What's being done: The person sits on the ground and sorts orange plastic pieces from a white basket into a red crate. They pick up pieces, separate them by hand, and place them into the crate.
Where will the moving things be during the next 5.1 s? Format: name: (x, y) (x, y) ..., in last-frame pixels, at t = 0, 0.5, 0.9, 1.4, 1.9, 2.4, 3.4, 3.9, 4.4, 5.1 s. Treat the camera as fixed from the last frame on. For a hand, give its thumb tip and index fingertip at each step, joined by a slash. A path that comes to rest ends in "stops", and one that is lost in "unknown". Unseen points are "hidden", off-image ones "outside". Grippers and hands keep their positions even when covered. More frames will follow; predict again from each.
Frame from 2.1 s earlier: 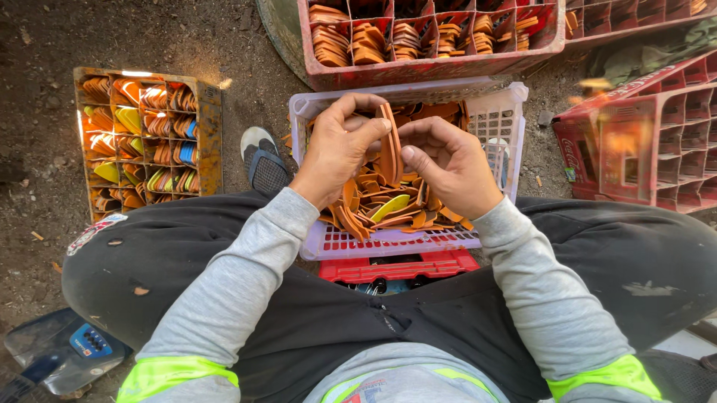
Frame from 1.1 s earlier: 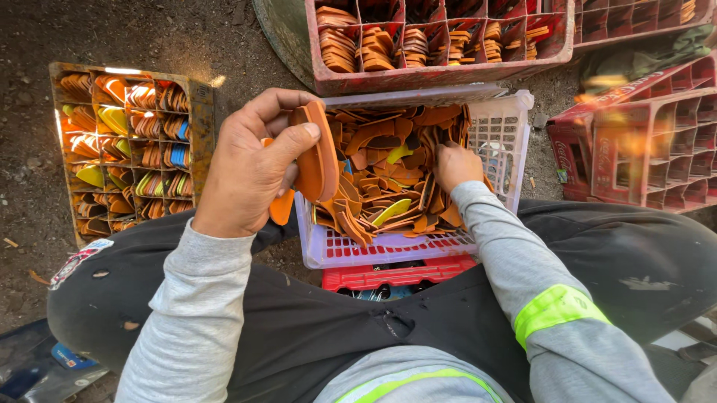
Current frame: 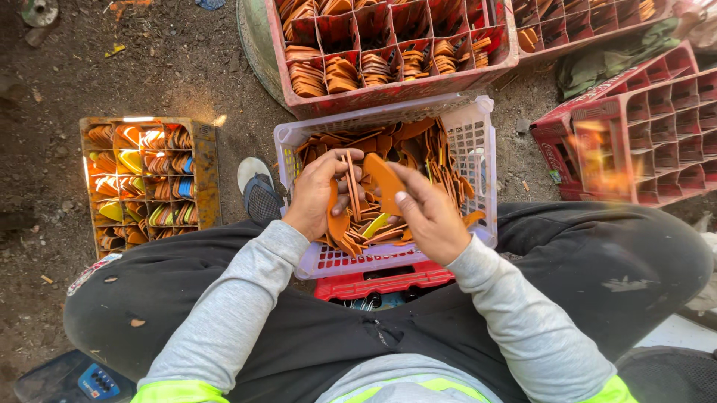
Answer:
small stack of curved orange plastic pieces: (353, 188) (365, 188) (364, 192) (354, 192) (362, 184) (372, 186) (358, 182) (365, 170) (230, 140) (248, 156)
curved orange plastic piece: (383, 182) (371, 185) (377, 184) (380, 175) (363, 184) hidden hidden hidden hidden hidden
left hand: (341, 162)/(358, 155) (353, 166)/(370, 158) (358, 169)/(368, 163) (341, 169)/(360, 154) (351, 167)/(371, 144) (351, 162)/(363, 154) (333, 153)/(352, 146) (350, 150)/(363, 133) (197, 112)/(211, 92) (239, 135)/(245, 115)
right hand: (396, 193)/(386, 163) (370, 217)/(374, 181) (374, 213)/(381, 181) (379, 206)/(385, 177) (362, 217)/(369, 188) (376, 206)/(379, 184) (362, 208)/(368, 186) (371, 207)/(377, 174) (369, 192)/(370, 183) (336, 179)/(338, 172)

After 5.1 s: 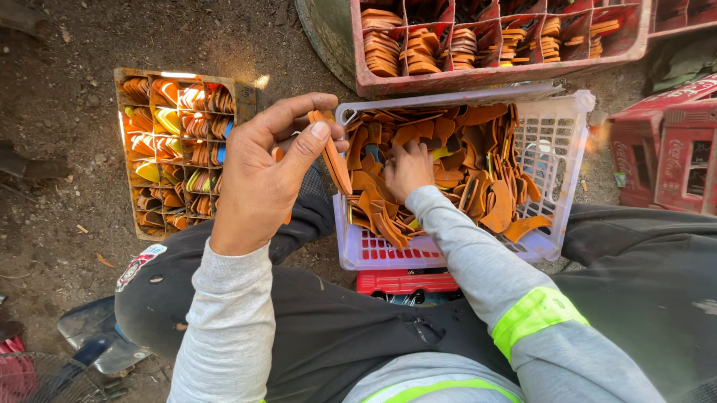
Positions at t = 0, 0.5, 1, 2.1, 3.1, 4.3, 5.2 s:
small stack of curved orange plastic pieces: (332, 154) (335, 157) (339, 164) (370, 176) hidden hidden hidden
curved orange plastic piece: hidden hidden hidden hidden (649, 171) (677, 162) (645, 161)
left hand: (326, 130)/(332, 104) (332, 133)/(338, 108) (340, 139)/(347, 115) (375, 161)/(383, 141) (416, 165)/(411, 151) (457, 149)/(462, 110) (465, 135)/(468, 144)
right hand: (388, 162)/(390, 154) (376, 199)/(374, 166) (368, 202)/(366, 180) (460, 239)/(456, 230) (633, 179)/(622, 194) (671, 163)/(647, 162) (637, 164)/(624, 163)

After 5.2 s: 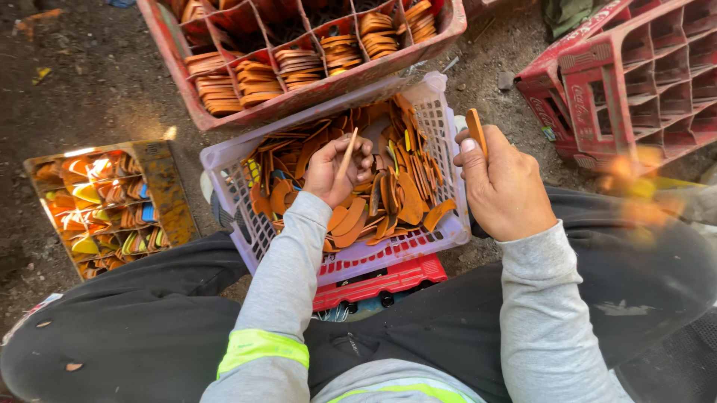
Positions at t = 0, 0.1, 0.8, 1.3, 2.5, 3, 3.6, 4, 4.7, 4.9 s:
curved orange plastic piece: (477, 133) (473, 134) (384, 189) (379, 160) (308, 224) (315, 204) (323, 195) (312, 213) (297, 210) (298, 213)
curved orange plastic piece: (347, 154) (340, 162) hidden hidden (304, 225) (314, 201) (323, 192) (312, 211) (297, 210) (298, 213)
left hand: (345, 140)/(352, 148) (344, 140)/(347, 151) (368, 183)/(378, 185) (321, 217)/(315, 201) (294, 238)/(310, 207) (284, 205)/(299, 197) (285, 204)/(304, 199) (273, 201)/(292, 184) (275, 194)/(288, 184) (275, 198)/(282, 176)
right hand: (467, 140)/(465, 139) (463, 143)/(464, 144) (379, 198)/(393, 184) (386, 170)/(387, 157) (305, 267)/(318, 214) (335, 220)/(331, 207) (335, 197)/(346, 187) (313, 225)/(322, 214) (306, 234)/(293, 209) (307, 233)/(289, 202)

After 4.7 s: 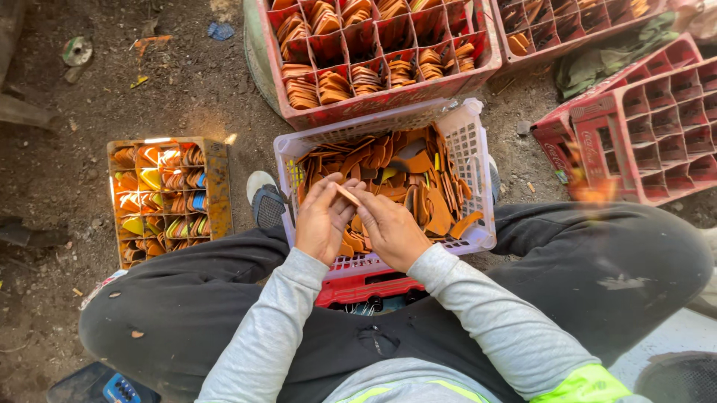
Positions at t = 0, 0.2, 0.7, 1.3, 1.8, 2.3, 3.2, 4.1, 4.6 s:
curved orange plastic piece: (348, 196) (350, 198) (371, 177) hidden hidden hidden hidden hidden hidden
curved orange plastic piece: (348, 196) (350, 198) (371, 177) hidden hidden hidden hidden hidden hidden
wide curved orange plastic piece: hidden hidden hidden hidden hidden hidden (419, 146) (447, 136) (395, 174)
left hand: (330, 183)/(340, 178) (331, 183)/(339, 168) (357, 173)/(362, 159) (277, 60)/(279, 54) (293, 71)/(293, 64) (323, 126)/(323, 128) (392, 180)/(404, 173) (356, 200)/(333, 191) (353, 209)/(364, 200)
right hand: (358, 211)/(349, 191) (359, 211)/(347, 184) (392, 186)/(365, 163) (406, 150)/(406, 134) (415, 145)/(414, 127) (447, 137)/(450, 115) (412, 156)/(425, 133) (458, 132)/(447, 135) (405, 171)/(392, 166)

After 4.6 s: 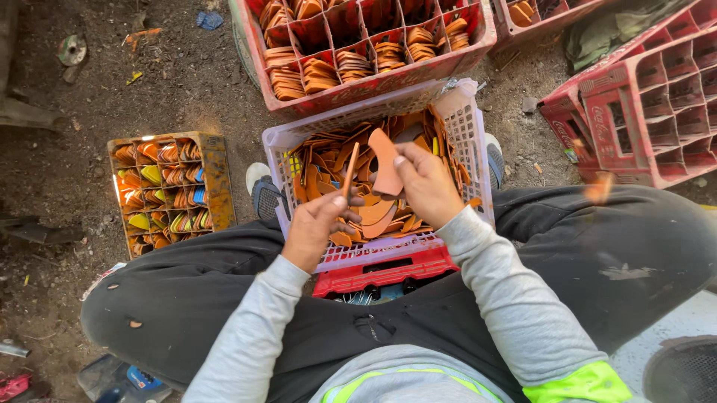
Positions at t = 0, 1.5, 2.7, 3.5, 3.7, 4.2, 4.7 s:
wide curved orange plastic piece: (387, 162) (360, 182) (450, 113) (465, 125) (463, 124) (466, 122) hidden
curved orange plastic piece: (350, 171) (339, 182) (428, 128) (442, 127) (439, 129) (449, 124) hidden
curved orange plastic piece: hidden hidden hidden hidden hidden (361, 188) (355, 207)
left hand: (343, 200)/(356, 190) (348, 199)/(338, 205) (306, 160)/(313, 156) (363, 175)/(345, 170) (364, 180)/(349, 174) (343, 204)/(368, 202) (352, 232)/(345, 213)
right hand: (396, 159)/(383, 154) (371, 189)/(369, 180) (441, 130)/(446, 119) (454, 137)/(466, 126) (454, 137)/(466, 125) (458, 132)/(470, 123) (423, 200)/(432, 186)

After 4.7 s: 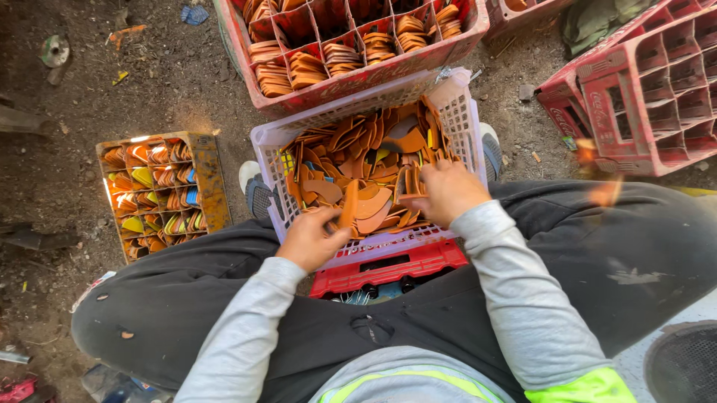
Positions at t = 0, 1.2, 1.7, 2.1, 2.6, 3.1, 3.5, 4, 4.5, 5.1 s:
curved orange plastic piece: (348, 205) (342, 191) (319, 221) (323, 207) (342, 200) (352, 196) (342, 188) (341, 216) (361, 181) (331, 186)
curved orange plastic piece: hidden hidden hidden (354, 147) (343, 214) (359, 213) (398, 147) (345, 213) (364, 181) (332, 186)
left hand: (346, 231)/(338, 210) (333, 197)/(331, 195) (306, 228)/(303, 221) (306, 219)/(305, 212) (321, 217)/(322, 206) (330, 208)/(333, 197) (326, 194)/(342, 189) (338, 204)/(353, 209) (350, 201)/(338, 170) (318, 177)/(323, 151)
right hand: (417, 195)/(426, 180) (440, 173)/(447, 164) (366, 161)/(366, 138) (364, 135)/(366, 129) (374, 219)/(369, 208) (380, 217)/(377, 206) (403, 153)/(398, 145) (364, 205)/(350, 193) (378, 193)/(378, 179) (342, 221)/(344, 197)

